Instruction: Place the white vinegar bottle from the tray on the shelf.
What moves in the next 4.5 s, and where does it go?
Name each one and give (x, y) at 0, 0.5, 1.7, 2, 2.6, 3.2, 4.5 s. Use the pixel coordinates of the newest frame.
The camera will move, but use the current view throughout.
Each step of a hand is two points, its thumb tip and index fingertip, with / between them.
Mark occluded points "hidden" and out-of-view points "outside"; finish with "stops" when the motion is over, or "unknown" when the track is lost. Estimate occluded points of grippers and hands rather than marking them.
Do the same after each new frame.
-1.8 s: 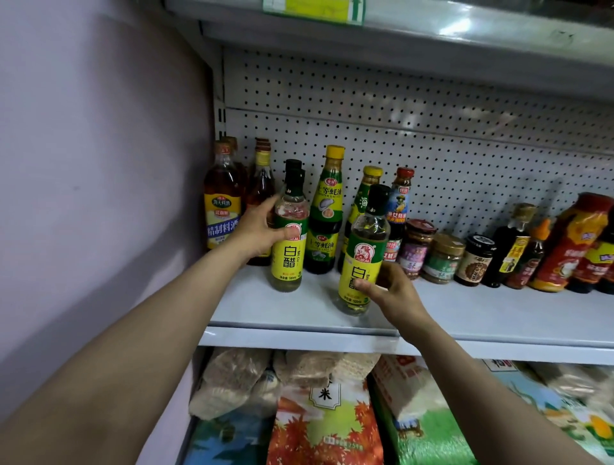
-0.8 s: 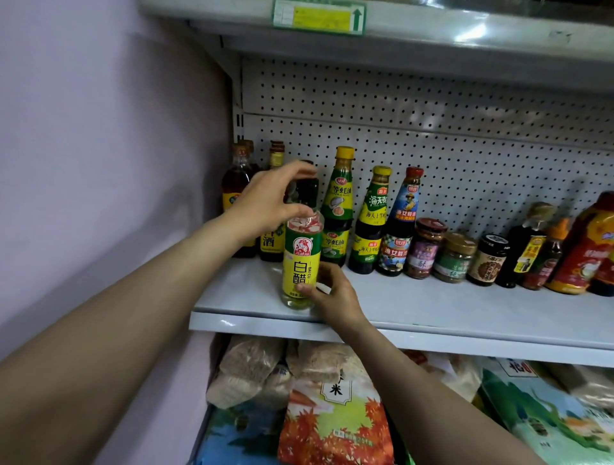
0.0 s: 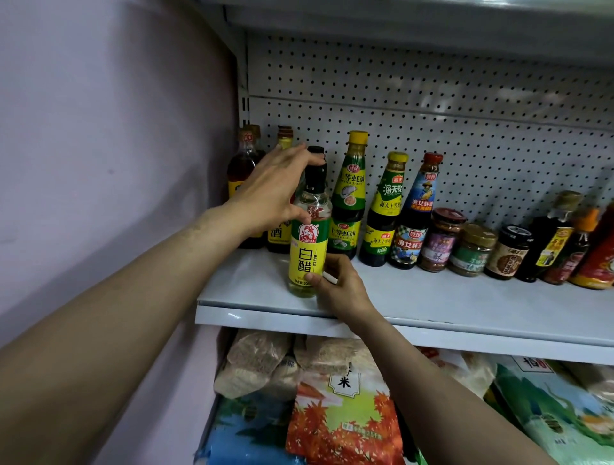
clear white vinegar bottle with yellow-green label: (309, 236) (308, 230) (312, 216) (311, 215) (310, 211) (311, 205) (329, 210)
left hand: (312, 220)/(321, 154) (311, 213)/(320, 151) (321, 205)/(320, 147) (322, 202)/(319, 146) (319, 201)/(317, 146) (320, 195)/(318, 143) (323, 305)/(317, 262)
right hand: (307, 274)/(320, 259) (308, 265)/(320, 251) (308, 251)/(322, 246) (307, 249)/(321, 247) (307, 243)/(325, 258) (309, 235)/(325, 255) (362, 312)/(369, 267)

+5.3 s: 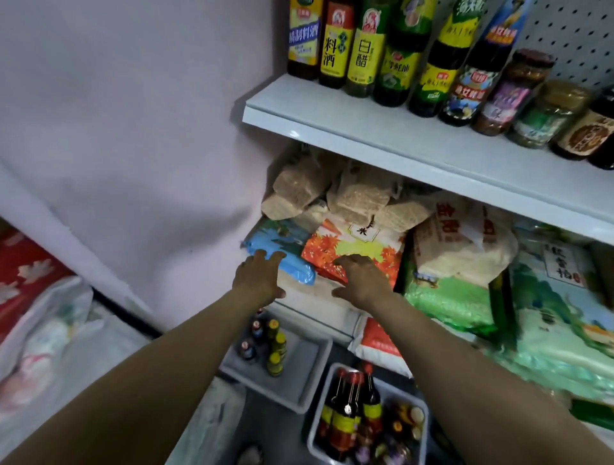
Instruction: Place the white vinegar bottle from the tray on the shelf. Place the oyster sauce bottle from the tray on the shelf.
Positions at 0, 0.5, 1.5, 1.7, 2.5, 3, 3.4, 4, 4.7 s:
yellow-capped oyster sauce bottle: (275, 363) (275, 363) (275, 359) (273, 357) (312, 317) (385, 135) (420, 31) (408, 36) (408, 45)
yellow-capped oyster sauce bottle: (279, 344) (279, 344) (278, 341) (283, 342) (347, 311) (549, 145) (541, 46) (498, 36) (486, 42)
left hand: (285, 293)/(282, 252) (269, 346)/(263, 328) (282, 365)/(279, 353) (281, 358)/(278, 351) (315, 272)/(312, 270) outside/(423, 28) outside outside (428, 30)/outside
right hand: (332, 293)/(336, 261) (304, 333)/(309, 323) (276, 345)/(277, 335) (281, 345)/(284, 334) (350, 288)/(353, 289) (600, 12)/(590, 51) outside outside (489, 42)/(520, 30)

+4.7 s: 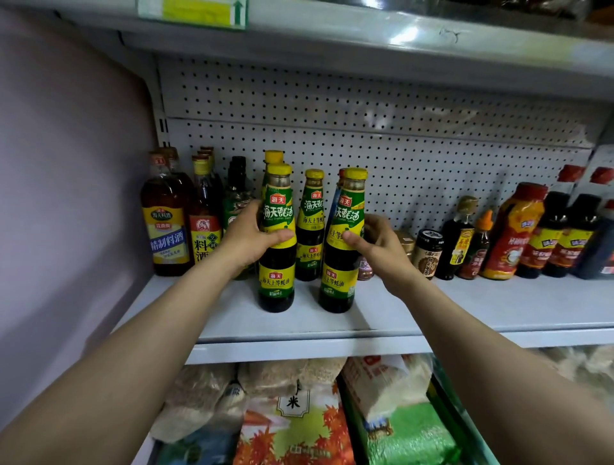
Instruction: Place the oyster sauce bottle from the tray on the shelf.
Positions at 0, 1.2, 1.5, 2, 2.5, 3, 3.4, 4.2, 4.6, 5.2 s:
yellow-capped oyster sauce bottle: (277, 240) (272, 232) (275, 230) (276, 230) (260, 256) hidden hidden hidden (290, 204) (290, 202)
yellow-capped oyster sauce bottle: (344, 242) (339, 239) (339, 239) (329, 245) (281, 252) (280, 251) (277, 244) (275, 232) (275, 227) (274, 222)
tall yellow-capped oyster sauce bottle with oyster picture: (272, 163) (272, 163) (272, 163) (272, 163) (272, 163) (272, 163) (273, 156) (276, 152) stops
left hand: (293, 234)/(271, 203) (288, 223)/(264, 197) (288, 221)/(269, 200) (287, 209)/(260, 169) (292, 220)/(285, 165) (286, 243)/(281, 165) (281, 237)/(277, 162) (279, 228)/(274, 159) (279, 219)/(274, 154) (278, 213)/(271, 151)
right hand: (343, 236)/(358, 220) (333, 258)/(346, 239) (328, 276)/(343, 251) (316, 295)/(333, 268) (277, 308)/(294, 281) (278, 307)/(293, 283) (275, 300)/(291, 277) (274, 284)/(290, 264) (273, 276)/(288, 259) (272, 269)/(287, 256)

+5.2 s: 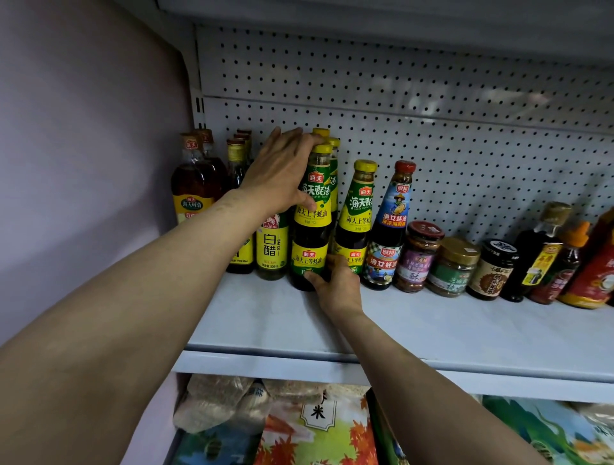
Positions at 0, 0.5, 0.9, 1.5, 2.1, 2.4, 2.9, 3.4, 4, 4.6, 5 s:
yellow-capped oyster sauce bottle: (333, 197) (334, 193) (334, 193) (334, 193) (335, 190) (336, 191) (335, 191) hidden hidden (349, 196) (349, 196)
left hand: (319, 210)/(316, 136) (317, 209)/(316, 133) (326, 181)/(319, 136) (325, 177)/(319, 136) (324, 174)/(317, 137) (324, 174)/(317, 135) (324, 175)/(316, 130) (323, 175)/(314, 132) (324, 175)/(315, 136) (297, 232)/(277, 180) (286, 391)/(252, 318)
right hand: (307, 272)/(324, 258) (307, 271)/(324, 257) (340, 214)/(350, 207) (334, 123)/(344, 134) (317, 121)/(322, 141) (316, 139)/(325, 135) (311, 140)/(328, 131) (303, 136)/(324, 132) (328, 116)/(346, 116) (373, 222)/(376, 171) (386, 377)/(369, 300)

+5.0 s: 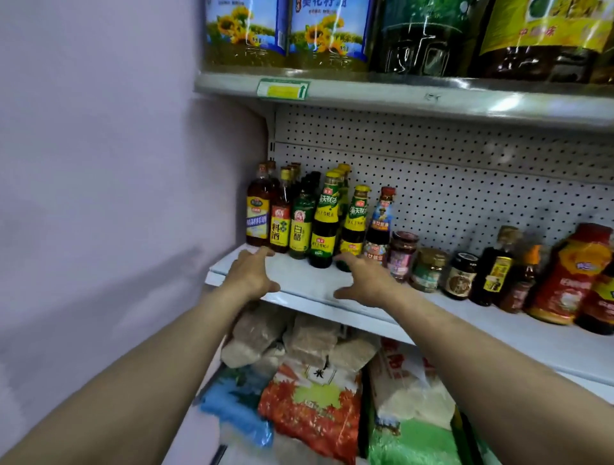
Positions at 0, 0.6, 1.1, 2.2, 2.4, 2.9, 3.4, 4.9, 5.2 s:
red-capped oyster sauce bottle with blue label: hidden hidden outside outside outside outside outside (368, 249) (374, 243)
small yellow-capped oyster sauce bottle: hidden outside outside outside outside outside outside (426, 262) (429, 258)
left hand: (280, 288)/(272, 253) (210, 364)/(197, 320) (218, 423)/(212, 386) outside outside outside outside (384, 199)/(380, 201) (390, 198)/(386, 199)
right hand: (334, 294)/(336, 257) (271, 371)/(265, 326) (275, 424)/(283, 390) outside outside outside outside (430, 215)/(432, 222) (435, 216)/(436, 219)

